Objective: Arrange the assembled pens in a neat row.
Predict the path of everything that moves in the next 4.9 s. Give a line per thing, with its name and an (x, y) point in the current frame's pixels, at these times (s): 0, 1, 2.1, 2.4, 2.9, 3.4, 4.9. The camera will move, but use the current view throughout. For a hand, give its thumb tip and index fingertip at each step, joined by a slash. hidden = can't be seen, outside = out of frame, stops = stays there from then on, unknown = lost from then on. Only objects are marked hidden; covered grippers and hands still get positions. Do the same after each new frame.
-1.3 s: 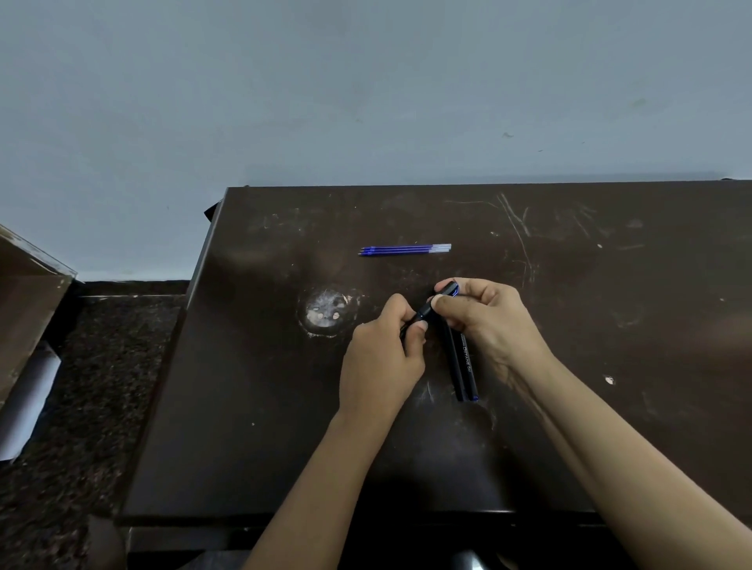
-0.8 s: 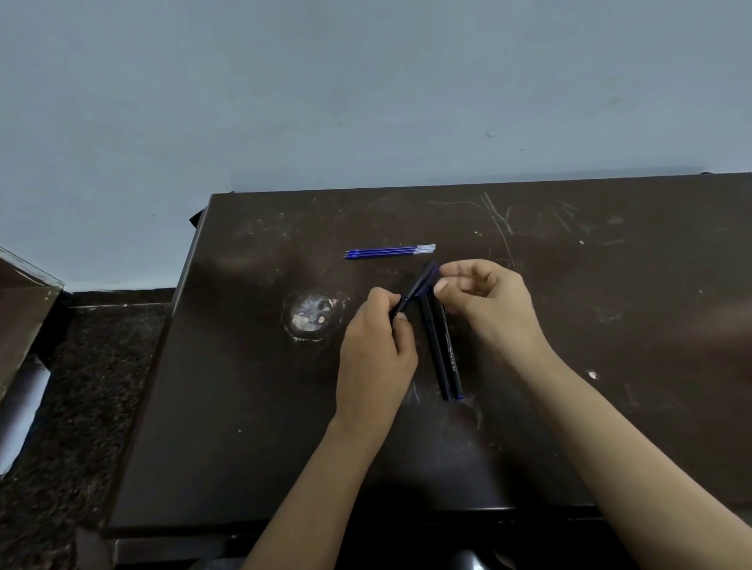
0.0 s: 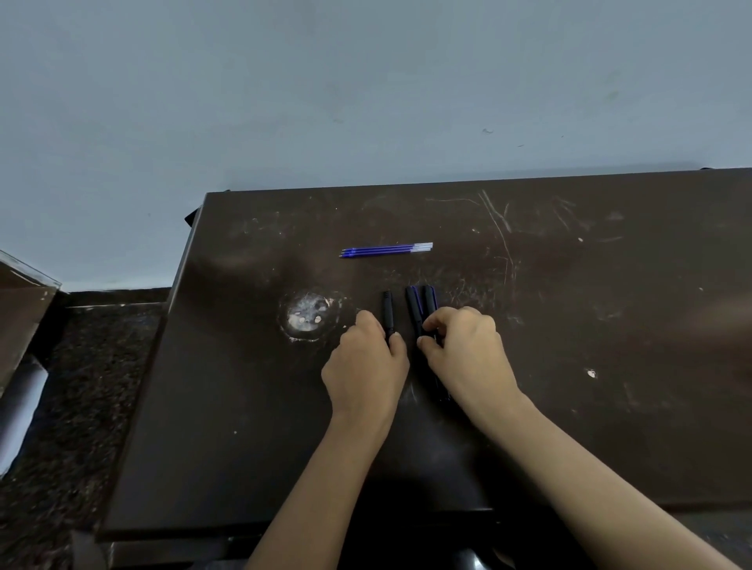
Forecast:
dark capped pen: (390, 336) (352, 346) stops
pair of dark capped pens: (428, 333) (372, 351) stops
bunch of blue pen refills: (387, 249) (387, 249) (387, 249) (381, 249) (406, 261) (493, 325) (529, 336)
left hand: (394, 326)/(378, 330) (344, 324)/(338, 327) (344, 313)/(340, 319) (351, 307)/(342, 319) (349, 305)/(341, 319) (350, 307)/(342, 325) (502, 355)/(518, 309)
right hand: (421, 332)/(425, 319) (375, 339)/(370, 328) (409, 276)/(401, 255) (381, 242)/(371, 228) (415, 259)/(400, 254) (500, 321)/(494, 312) (552, 335)/(551, 303)

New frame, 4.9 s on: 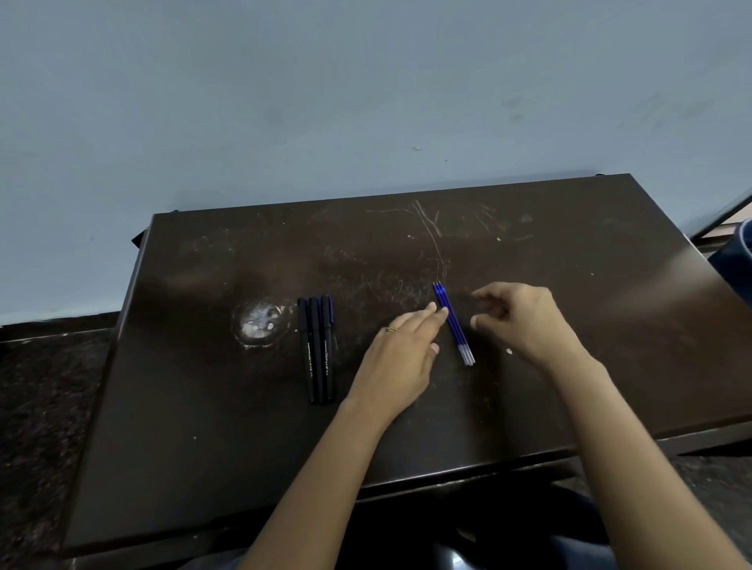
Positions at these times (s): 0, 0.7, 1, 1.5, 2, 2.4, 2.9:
left hand: (433, 342)/(444, 301) (448, 363)/(464, 323) (451, 365)/(466, 323) (450, 371)/(468, 328) stops
right hand: (474, 321)/(472, 294) (469, 365)/(462, 330) (469, 358)/(461, 327) (471, 354)/(457, 331) (467, 358)/(456, 330) stops

